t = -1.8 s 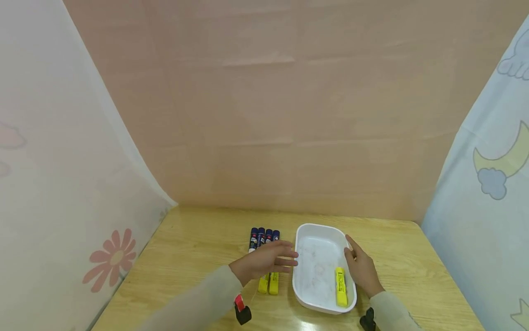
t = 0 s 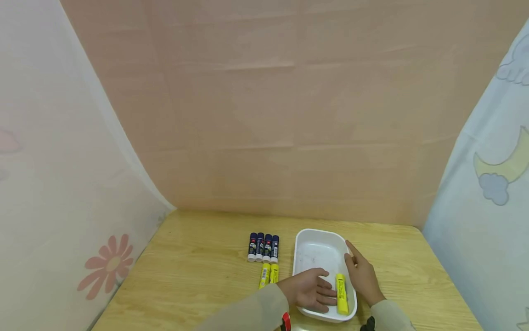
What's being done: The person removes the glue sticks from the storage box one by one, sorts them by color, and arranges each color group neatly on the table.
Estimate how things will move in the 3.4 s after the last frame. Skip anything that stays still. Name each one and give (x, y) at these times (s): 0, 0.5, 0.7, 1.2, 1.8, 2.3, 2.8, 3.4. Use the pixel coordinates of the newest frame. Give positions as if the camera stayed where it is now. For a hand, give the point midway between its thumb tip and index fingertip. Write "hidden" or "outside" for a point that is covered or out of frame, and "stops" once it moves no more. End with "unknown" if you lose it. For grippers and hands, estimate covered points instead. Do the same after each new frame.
yellow glue stick: (341, 294) (341, 294) (343, 294) (342, 295) (343, 295) (342, 293) (341, 287) (324, 270)
left hand: (337, 287) (342, 292) (344, 292) (347, 299) (348, 298) (347, 295) (347, 289) (329, 269)

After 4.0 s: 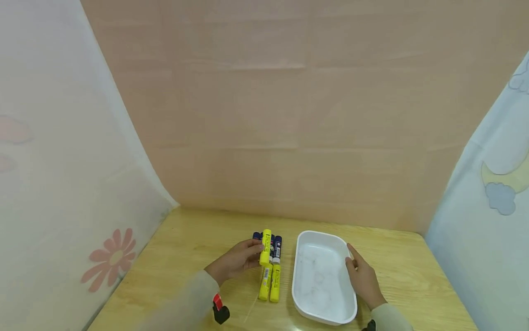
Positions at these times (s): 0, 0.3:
yellow glue stick: (265, 247) (255, 257)
left hand: (268, 248) (257, 258)

